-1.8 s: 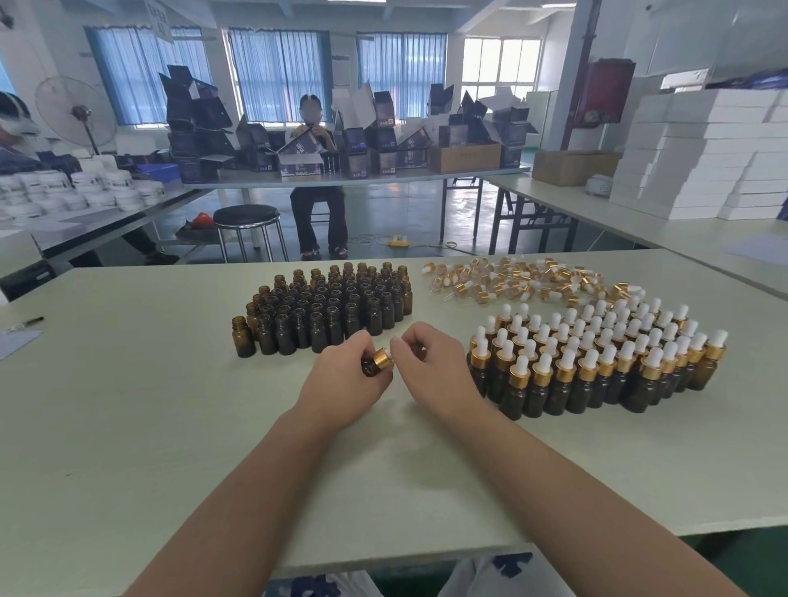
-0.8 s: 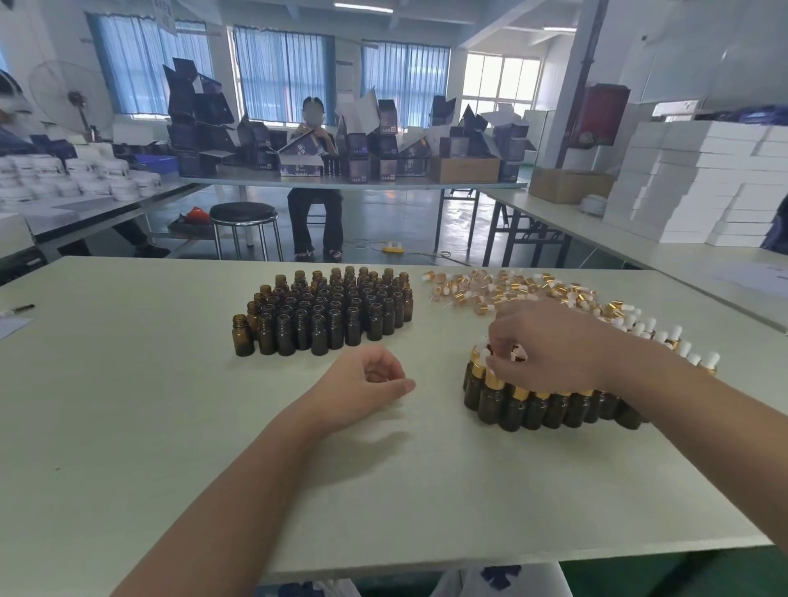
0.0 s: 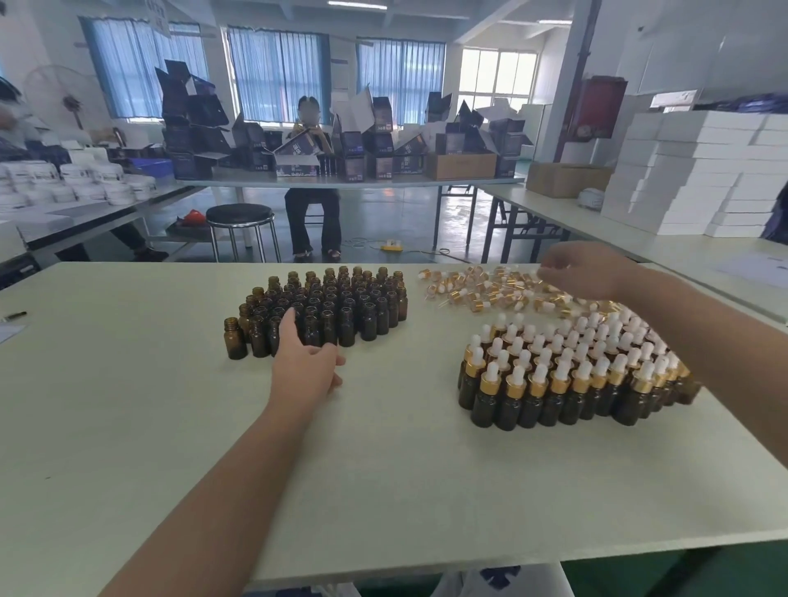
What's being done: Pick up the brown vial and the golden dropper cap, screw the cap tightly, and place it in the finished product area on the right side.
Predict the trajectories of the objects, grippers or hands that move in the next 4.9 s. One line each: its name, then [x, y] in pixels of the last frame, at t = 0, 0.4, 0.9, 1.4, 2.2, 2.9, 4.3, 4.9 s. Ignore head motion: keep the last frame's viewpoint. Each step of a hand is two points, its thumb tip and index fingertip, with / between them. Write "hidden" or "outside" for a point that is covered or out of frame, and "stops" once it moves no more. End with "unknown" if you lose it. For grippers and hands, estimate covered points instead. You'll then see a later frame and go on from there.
brown glass vial: [311, 332] [314, 334] [320, 338] [330, 344] [351, 348] [352, 354] stops
gold dropper cap with white bulb: hidden hidden hidden hidden [390, 316] [390, 332] [378, 351] [377, 351]
left hand: [325, 349]/[288, 304] [328, 342]/[305, 314] [331, 335]/[313, 322] [340, 333]/[331, 326] [368, 343]/[359, 338] [372, 353]/[365, 343] [377, 364]/[365, 348] [378, 366]/[366, 349]
right hand: [533, 270]/[538, 272] [549, 310]/[553, 291] [555, 322]/[556, 308] [551, 319]/[554, 308] [374, 289]/[374, 322] [382, 321]/[381, 327] [385, 329]/[384, 348] [385, 332]/[386, 346]

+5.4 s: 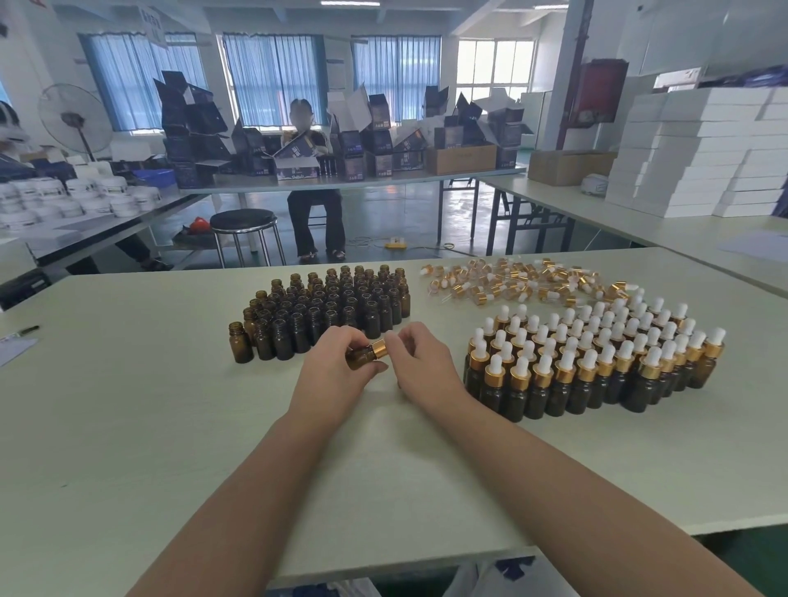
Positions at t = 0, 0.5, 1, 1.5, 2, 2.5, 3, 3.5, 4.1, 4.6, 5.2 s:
brown glass vial: [359, 357] [361, 358] [361, 356] [361, 341] [464, 326] [481, 330] hidden hidden hidden hidden hidden
gold dropper cap with white bulb: [380, 350] [381, 350] [383, 346] [375, 324] [463, 302] [482, 314] stops
brown glass vial: [283, 340] [283, 340] [283, 340] [283, 340] [283, 340] [283, 340] [283, 340] [283, 340] [283, 330] [283, 337] [303, 347]
left hand: [383, 365]/[369, 348] [384, 364]/[370, 348] [384, 359]/[372, 348] [380, 338]/[378, 332] [368, 332]/[372, 334] [358, 336]/[365, 338] [348, 336]/[361, 335] [329, 333]/[331, 319] [313, 345]/[286, 323] [312, 345]/[288, 326] [313, 347]/[303, 337]
right hand: [388, 329]/[391, 344] [389, 331]/[391, 345] [392, 330]/[389, 334] [375, 301]/[377, 308] [453, 285]/[458, 285] [477, 302]/[480, 298] [479, 307]/[477, 307] [526, 250]/[525, 252] [590, 302]/[605, 292] [592, 299]/[602, 305] [579, 265]/[590, 270]

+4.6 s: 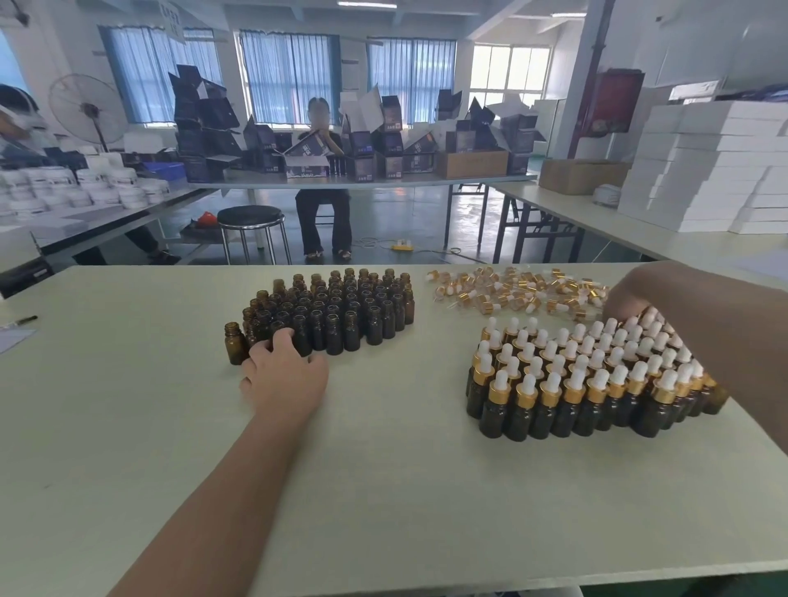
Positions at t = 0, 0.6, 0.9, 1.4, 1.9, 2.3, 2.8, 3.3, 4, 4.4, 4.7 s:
brown glass vial: [282, 340] [301, 352] [326, 350] [350, 356] [346, 356] [350, 357] [364, 368] [361, 365] stops
gold dropper cap with white bulb: hidden [596, 285] [511, 236] [400, 263] [405, 315] [419, 331] [420, 330] [401, 330] [382, 345] stops
left hand: [311, 350]/[287, 328] [312, 352]/[302, 342] [339, 356]/[327, 343] [362, 364]/[361, 342] [354, 363]/[359, 358] [370, 349]/[365, 352] [389, 350]/[403, 360] [383, 347]/[383, 363] [383, 356]/[386, 345] [387, 357]/[386, 348] [388, 359]/[384, 351]
right hand: [604, 315]/[613, 321] [591, 279]/[602, 284] [523, 228]/[525, 230] [407, 286]/[389, 261] [382, 318]/[384, 335] [400, 319]/[369, 354] [404, 323]/[369, 323] [402, 316]/[387, 320] [379, 334]/[374, 335] [393, 331]/[372, 338] [391, 332]/[384, 330]

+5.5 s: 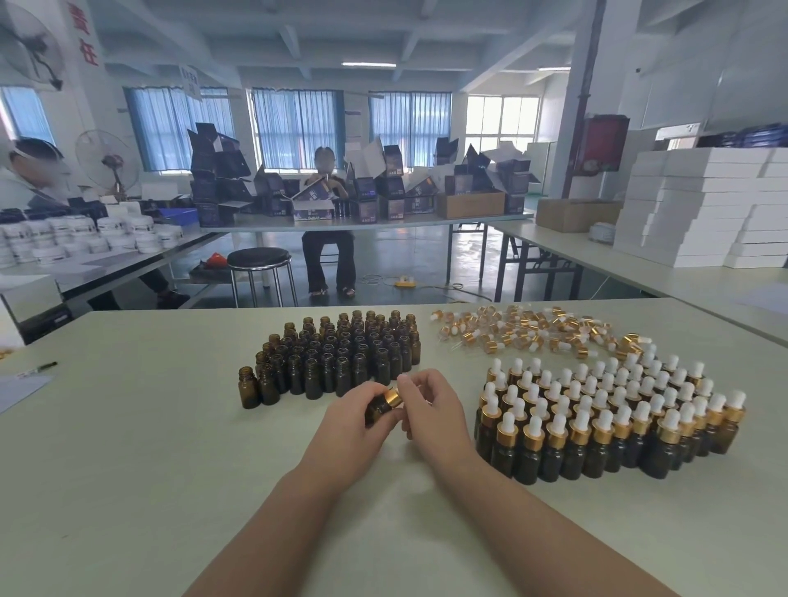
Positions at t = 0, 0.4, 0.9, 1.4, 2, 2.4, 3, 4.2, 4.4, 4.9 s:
brown glass vial: [377, 409] [380, 412] [376, 409] [375, 409] [450, 417] [464, 411] [469, 406] stops
gold dropper cap with white bulb: [394, 398] [397, 403] [395, 396] [394, 397] [446, 396] [464, 389] [472, 384] stops
left hand: [401, 407]/[399, 398] [406, 411]/[401, 401] [403, 407]/[395, 395] [400, 406]/[400, 402] [417, 427]/[418, 417] [414, 428]/[415, 426] [405, 427]/[412, 426] [279, 386]/[242, 361] [273, 390]/[239, 370] [259, 382]/[238, 381]
right hand: [399, 375]/[398, 391] [399, 373]/[409, 406] [405, 374]/[401, 384] [399, 377]/[392, 383] [435, 364]/[436, 367] [458, 366]/[459, 372] [467, 362]/[460, 364] [551, 358]/[553, 334] [560, 362]/[555, 336] [547, 343]/[548, 340]

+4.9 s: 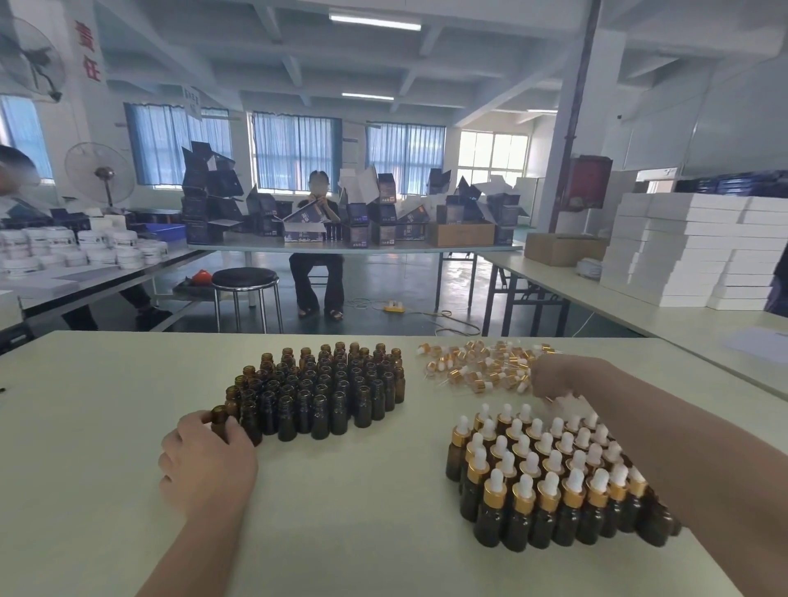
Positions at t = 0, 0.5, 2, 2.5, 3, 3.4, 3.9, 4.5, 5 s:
brown glass vial: [220, 423] [332, 422] [358, 450] [359, 450] [370, 461] [358, 454] [359, 457] [359, 456] [385, 451]
gold dropper cap with white bulb: hidden [440, 358] [386, 420] [373, 432] [381, 450] [371, 434] [373, 440] [373, 443] [388, 427]
left hand: [227, 422]/[204, 419] [340, 418]/[340, 402] [373, 439]/[381, 436] [380, 444]/[385, 430] [394, 458]/[399, 434] [382, 449]/[378, 447] [385, 454]/[384, 449] [386, 455]/[379, 449] [385, 451]/[383, 444]
right hand: [537, 385]/[539, 382] [422, 350]/[429, 363] [396, 400]/[384, 413] [378, 415]/[371, 422] [378, 412]/[403, 452] [381, 421]/[377, 425] [375, 423]/[376, 432] [375, 418]/[385, 442] [384, 399]/[385, 407]

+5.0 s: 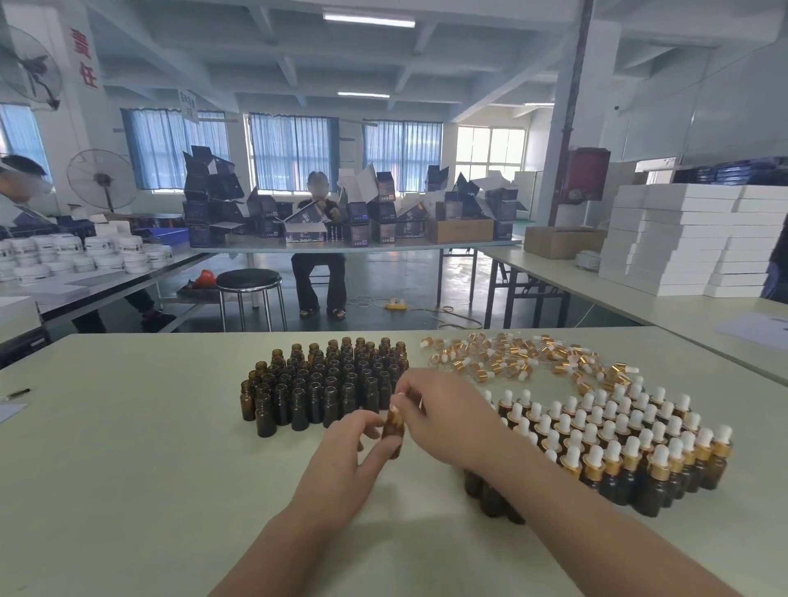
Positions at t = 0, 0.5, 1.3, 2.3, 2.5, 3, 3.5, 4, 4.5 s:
brown glass vial: [393, 437] [464, 401] [463, 408] hidden hidden hidden hidden hidden hidden
gold dropper cap with white bulb: [395, 414] [463, 380] [466, 394] stops
brown glass vial: [265, 416] [265, 416] [265, 416] [271, 405] [273, 406] [279, 411] [360, 407] [374, 418] [375, 425]
gold dropper cap with white bulb: hidden hidden hidden hidden [538, 360] [509, 352] [410, 375] [403, 401] [380, 412]
left hand: [394, 435]/[391, 429] [376, 420]/[383, 430] [306, 424]/[277, 398] [285, 428]/[250, 403] [288, 418]/[253, 406] [283, 412]/[257, 411] [366, 407]/[370, 398] [388, 421]/[388, 415] [389, 422]/[393, 402]
right hand: [391, 386]/[392, 394] [464, 367]/[474, 380] [525, 349]/[534, 337] [568, 388]/[561, 372] [547, 364]/[550, 370] [508, 355]/[495, 356] [412, 340]/[405, 364] [399, 371]/[403, 399] [381, 389]/[369, 401]

